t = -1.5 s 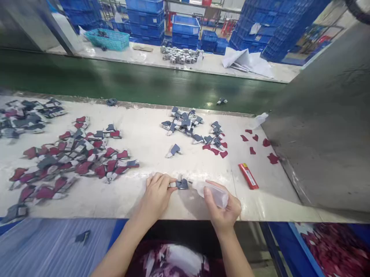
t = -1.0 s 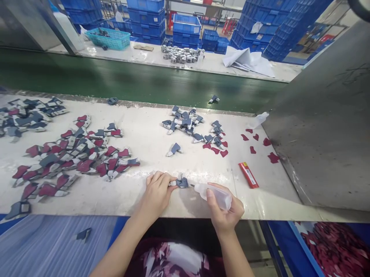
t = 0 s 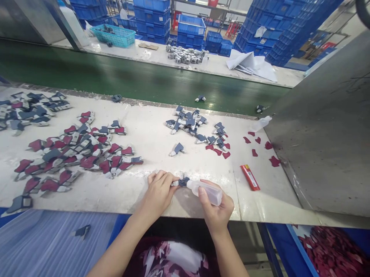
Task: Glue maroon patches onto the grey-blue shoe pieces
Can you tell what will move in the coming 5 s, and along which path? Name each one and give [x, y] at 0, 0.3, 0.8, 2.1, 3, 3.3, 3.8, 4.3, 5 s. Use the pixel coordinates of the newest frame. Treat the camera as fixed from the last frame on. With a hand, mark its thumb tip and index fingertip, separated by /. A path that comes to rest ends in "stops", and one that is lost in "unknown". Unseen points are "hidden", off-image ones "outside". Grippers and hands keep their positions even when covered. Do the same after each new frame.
translucent glue bottle: [206, 192] [209, 193] [235, 192] [244, 166] stops
grey-blue shoe piece: [182, 182] [182, 182] [184, 181] [181, 182] [182, 175] [181, 175] [183, 176] [185, 179] [188, 188]
grey-blue shoe piece: [200, 99] [200, 99] [200, 99] [184, 89] hidden hidden hidden hidden hidden
maroon patch: hidden hidden hidden hidden [202, 183] [206, 181] [189, 183] [184, 186] [191, 194]
left hand: [176, 183]/[178, 183] [176, 184]/[178, 184] [177, 185]/[179, 184] [178, 94]/[178, 89] [181, 180]/[182, 175] [180, 180]/[177, 172] [180, 185]/[179, 172] [184, 190]/[181, 177] [187, 197]/[185, 185]
right hand: [200, 189]/[202, 183] [204, 189]/[203, 187] [226, 187]/[227, 182] [217, 154]/[210, 154] [206, 182]/[200, 186] [204, 187]/[201, 185] [194, 182]/[191, 181] [192, 184]/[191, 187] [193, 192]/[189, 184]

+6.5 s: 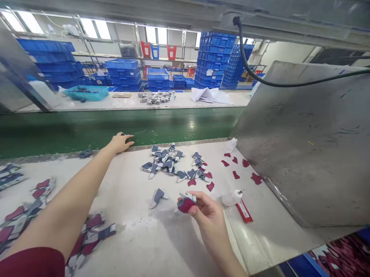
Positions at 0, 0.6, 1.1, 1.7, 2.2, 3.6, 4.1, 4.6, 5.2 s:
grey-blue shoe piece: [186, 202] [176, 222] [175, 233] [181, 273] outside [174, 263] [170, 245] [170, 247] outside
grey-blue shoe piece: hidden hidden hidden hidden hidden hidden [146, 171] [146, 176] [119, 234]
maroon patch: [186, 205] [180, 224] [177, 233] [184, 274] outside hidden [168, 242] [169, 244] outside
left hand: [137, 140]/[133, 137] [145, 151]/[147, 149] [168, 211]/[175, 201] outside/[185, 265] outside/[182, 259] [175, 262]/[175, 242] [138, 173]/[147, 166] [139, 181]/[144, 174] [111, 240]/[119, 233]
right hand: [189, 203]/[184, 194] [175, 233]/[175, 200] [185, 236]/[174, 230] outside/[182, 275] outside [174, 262]/[172, 263] [174, 245]/[173, 239] [176, 244]/[172, 244] outside

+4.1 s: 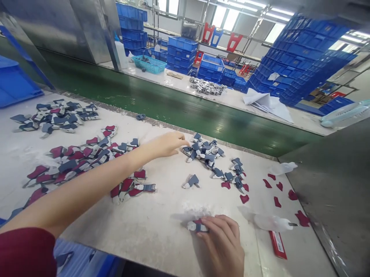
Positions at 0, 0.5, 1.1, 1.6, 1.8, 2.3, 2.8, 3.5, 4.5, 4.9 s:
translucent glue bottle: [273, 223] [273, 223] [273, 223] [273, 223] [273, 223] [273, 223] [267, 244] [231, 247] [238, 258] [227, 247]
grey-blue shoe piece: [198, 226] [199, 228] [160, 230] [165, 225] [139, 208] stops
grey-blue shoe piece: [187, 151] [190, 156] [172, 195] [173, 212] [191, 214] [191, 217] [197, 226] [192, 220] stops
maroon patch: [198, 223] [200, 224] [160, 231] [143, 214] [137, 208] stops
left hand: [179, 150]/[189, 147] [184, 157]/[188, 153] [166, 196]/[171, 194] [173, 214]/[166, 213] [193, 220]/[181, 215] [187, 218]/[191, 215] [186, 227]/[195, 230] [186, 222]/[187, 220] stops
right hand: [203, 228]/[203, 223] [207, 229]/[204, 227] [168, 236]/[162, 237] [171, 250]/[160, 239] [242, 256]/[242, 249] [243, 227]/[250, 214] [243, 238]/[265, 237] [221, 239]/[226, 233] [231, 246]/[232, 243] [220, 239]/[221, 234]

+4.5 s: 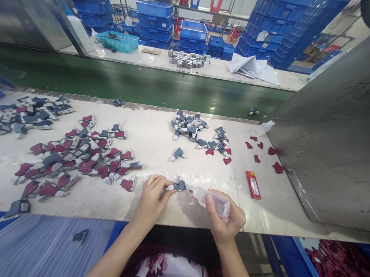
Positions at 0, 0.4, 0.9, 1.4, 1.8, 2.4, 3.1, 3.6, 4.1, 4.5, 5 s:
translucent glue bottle: [213, 202] [205, 197] [200, 196] [205, 198] [215, 198] [282, 176] [280, 178] stops
grey-blue shoe piece: [178, 186] [177, 187] [176, 186] [178, 187] [179, 186] [187, 186] [187, 186] [187, 186] [187, 189] [193, 198] [201, 211]
grey-blue shoe piece: [254, 112] [254, 112] [254, 112] [254, 112] [254, 112] [254, 112] [217, 106] [188, 163] stops
maroon patch: [227, 161] [227, 161] [227, 161] [227, 161] [227, 161] [227, 161] [224, 158] [228, 169] [195, 190] [190, 202] [202, 214]
left hand: [173, 189]/[173, 187] [171, 189]/[173, 188] [171, 189]/[173, 188] [172, 189]/[174, 188] [174, 190]/[174, 189] [206, 113]/[203, 109] [214, 109]/[215, 105] [190, 177]/[189, 167] [184, 194]/[183, 186] [191, 208]/[189, 196] [194, 218]/[193, 208]
right hand: [208, 196]/[209, 194] [199, 193]/[201, 189] [196, 192]/[198, 187] [202, 192]/[201, 193] [210, 192]/[210, 192] [271, 173]/[296, 175] [225, 161]/[222, 159] [235, 170]/[227, 167] [197, 190]/[195, 189] [199, 203]/[199, 206] [202, 215]/[197, 196]

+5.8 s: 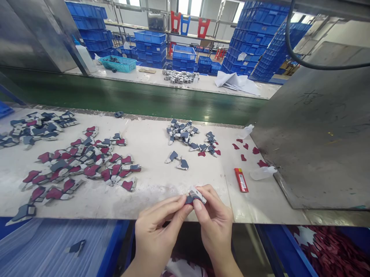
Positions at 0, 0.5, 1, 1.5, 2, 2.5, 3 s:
grey-blue shoe piece: [195, 198] [195, 199] [195, 198] [193, 199] [192, 197] [192, 195] [186, 202]
maroon patch: hidden hidden hidden hidden [196, 201] [191, 201] [187, 200]
left hand: [187, 206]/[188, 202] [187, 208]/[189, 204] [187, 211]/[190, 206] [184, 210]/[186, 208] [182, 209]/[186, 207] [182, 209]/[185, 204] [181, 197]/[182, 204]
right hand: [195, 199]/[190, 190] [194, 201]/[190, 193] [195, 199]/[189, 197] [195, 204]/[188, 191] [189, 202]/[186, 189] [192, 198]/[186, 189] [181, 213]/[191, 192]

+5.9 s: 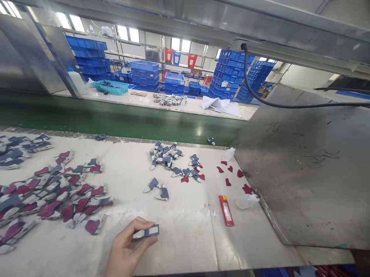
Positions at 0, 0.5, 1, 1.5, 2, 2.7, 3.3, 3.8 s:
grey-blue shoe piece: [147, 232] [89, 208] hidden hidden hidden hidden hidden hidden
bunch of maroon patches: hidden hidden [206, 194] [211, 201] stops
pile of maroon-patched shoe pieces: [52, 196] [52, 196] [52, 196] [34, 215] [14, 248] outside outside outside
left hand: [156, 232]/[151, 231] [93, 207]/[89, 203] [65, 155]/[73, 151] [56, 178]/[64, 177] outside/[18, 217] outside outside outside

